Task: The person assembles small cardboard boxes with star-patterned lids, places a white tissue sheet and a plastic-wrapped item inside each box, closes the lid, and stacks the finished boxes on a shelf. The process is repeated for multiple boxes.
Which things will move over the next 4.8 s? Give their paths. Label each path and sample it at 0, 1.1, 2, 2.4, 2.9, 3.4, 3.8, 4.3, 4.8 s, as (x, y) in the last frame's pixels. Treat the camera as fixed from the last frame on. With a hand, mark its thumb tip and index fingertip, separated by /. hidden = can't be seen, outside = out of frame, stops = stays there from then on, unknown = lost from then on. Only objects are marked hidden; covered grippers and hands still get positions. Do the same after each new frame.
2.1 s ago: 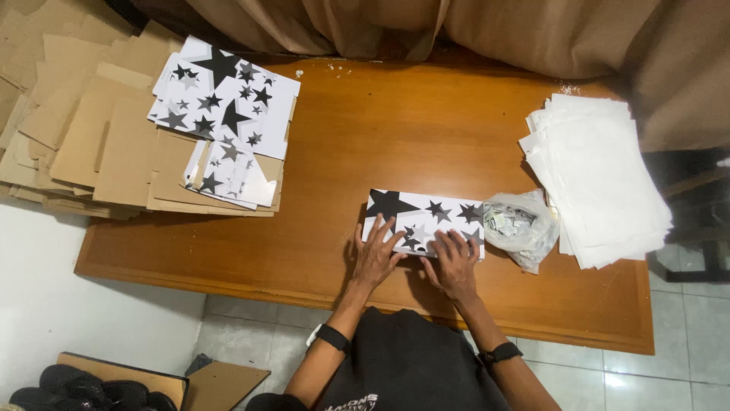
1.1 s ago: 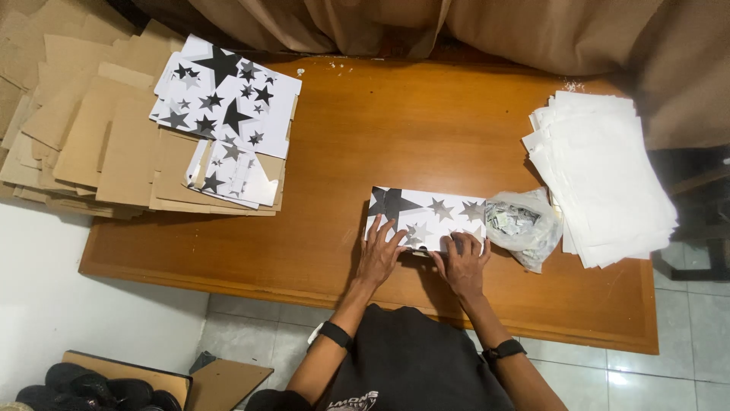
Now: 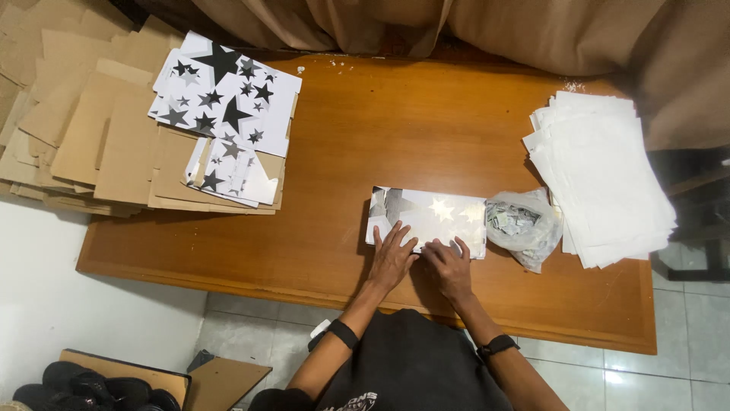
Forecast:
star-patterned shoebox: (428, 221) (415, 233) (354, 317) outside hidden hidden hidden hidden hidden
left hand: (415, 258)/(416, 241) (438, 278)/(415, 265) (388, 362)/(354, 353) outside unknown
right hand: (428, 262)/(425, 249) (463, 227)/(475, 200) (424, 321)/(403, 296) outside unknown

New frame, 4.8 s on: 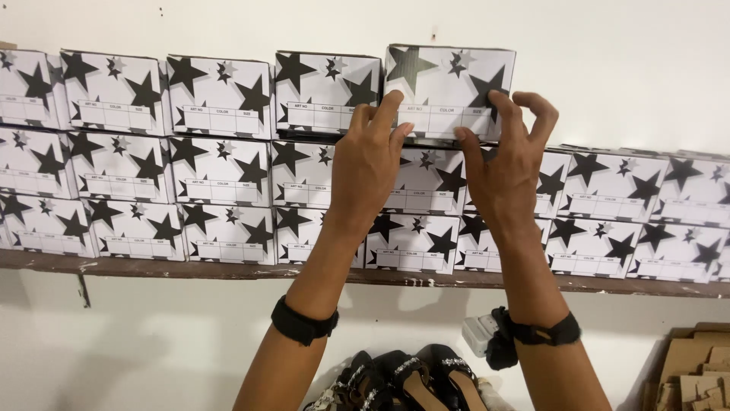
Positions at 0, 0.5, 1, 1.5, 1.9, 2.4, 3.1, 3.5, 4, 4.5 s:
left hand: (411, 124)/(399, 95) (409, 159)/(401, 129) outside outside outside outside outside outside outside outside
right hand: (458, 129)/(492, 94) (450, 172)/(474, 137) outside/(521, 377) outside outside outside outside outside outside outside

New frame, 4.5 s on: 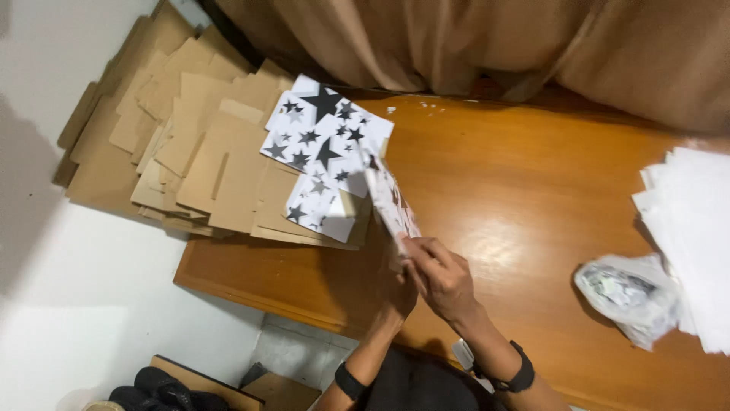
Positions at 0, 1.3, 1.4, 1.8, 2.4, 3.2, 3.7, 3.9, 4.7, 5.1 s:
star-patterned shoebox, folded from a flat blank: (388, 200) (510, 290) (526, 291) (545, 283) (544, 279) (523, 279) (513, 295) (506, 287) (517, 276) (527, 278)
left hand: (418, 269)/(400, 237) (458, 298)/(450, 283) (466, 310)/(459, 291) (481, 301)/(468, 273) (544, 321)/(526, 275) (497, 262)/(472, 242) (458, 245)/(452, 243) (448, 249)/(442, 260) (454, 280)/(439, 253) (474, 281)/(456, 254)
right hand: (406, 259)/(404, 236) (579, 294)/(578, 282) (611, 283)/(605, 272) (608, 269)/(612, 258) (559, 277)/(575, 256) (530, 298)/(544, 258) (554, 297)/(547, 270) (579, 282)/(574, 286) (565, 284)/(575, 261) (561, 284)/(559, 273)

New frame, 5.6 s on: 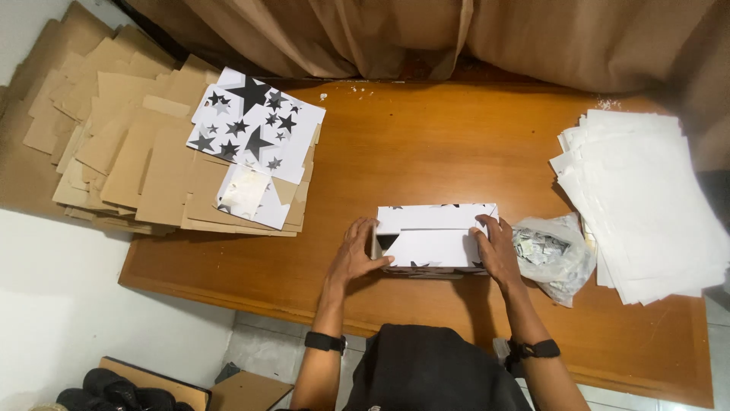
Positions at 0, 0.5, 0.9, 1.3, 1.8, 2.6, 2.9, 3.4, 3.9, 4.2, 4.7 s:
star-patterned shoebox, folded from a flat blank: (437, 239) (436, 237) (436, 242) (434, 244) (435, 246) (435, 248) (436, 252) (434, 251) (435, 212) (436, 216) (435, 244)
left hand: (393, 263)/(377, 223) (411, 265)/(395, 227) (410, 266)/(397, 228) (406, 261)/(400, 234) (408, 267)/(403, 242) (418, 279)/(405, 250) (419, 279)/(406, 255) (417, 285)/(370, 244) (394, 252)/(355, 224) (386, 253)/(362, 238) (367, 272)/(369, 262)
right hand: (474, 230)/(480, 217) (465, 236)/(476, 219) (457, 272)/(473, 231) (466, 279)/(466, 243) (456, 272)/(466, 244) (455, 271)/(469, 244) (456, 275)/(469, 248) (467, 260)/(504, 230) (482, 240)/(505, 229) (493, 244)/(506, 238) (491, 289)/(503, 269)

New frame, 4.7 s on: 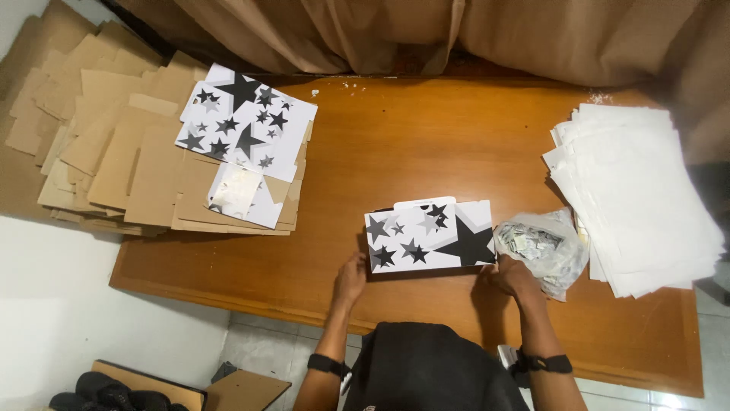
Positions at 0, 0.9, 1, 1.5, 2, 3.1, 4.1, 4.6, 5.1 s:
left hand: (362, 266)/(364, 256) (370, 252)/(386, 274) (347, 235)/(356, 244) (378, 253)/(367, 250) (363, 243)/(365, 232) (356, 240)/(361, 230) (387, 265)/(378, 246) (377, 274)/(374, 264) (445, 296)/(450, 286)
right hand: (487, 280)/(499, 259) (469, 245)/(505, 208) (470, 244)/(504, 214) (476, 249)/(500, 237) (508, 227)/(495, 232) (510, 224)/(494, 224) (467, 274)/(492, 236) (479, 286)/(509, 257) (519, 329)/(543, 309)

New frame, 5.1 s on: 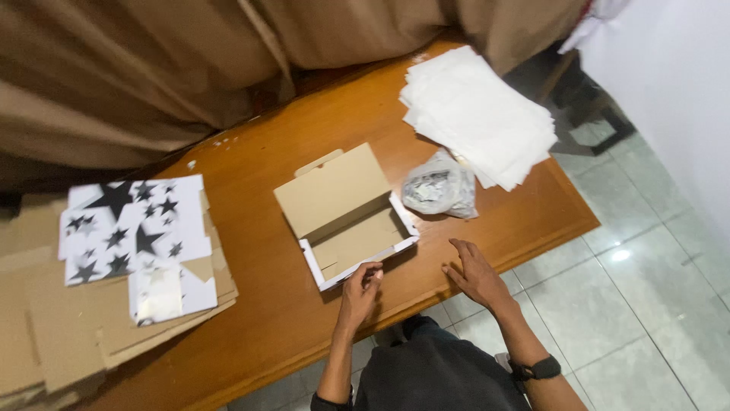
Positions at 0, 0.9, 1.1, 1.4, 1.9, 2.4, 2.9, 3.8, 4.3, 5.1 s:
white tissue sheet: hidden (490, 124) (490, 124) (490, 124) (493, 122) (503, 131) (519, 141) (366, 225) (339, 257) (367, 245)
left hand: (378, 276)/(379, 266) (525, 168)/(517, 166) (521, 157)/(517, 150) (516, 173)/(514, 149) (516, 169)/(517, 159) (522, 180)/(520, 174) (525, 169)/(526, 167) (364, 267)/(367, 259) (247, 296)/(243, 292) (291, 248)/(284, 253)
right hand: (444, 267)/(454, 241) (540, 177)/(543, 159) (531, 163)/(534, 145) (524, 159)/(524, 135) (529, 163)/(527, 144) (533, 174)/(526, 172) (541, 168)/(538, 162) (393, 258)/(383, 253) (408, 242)/(398, 235) (395, 205)/(402, 206)

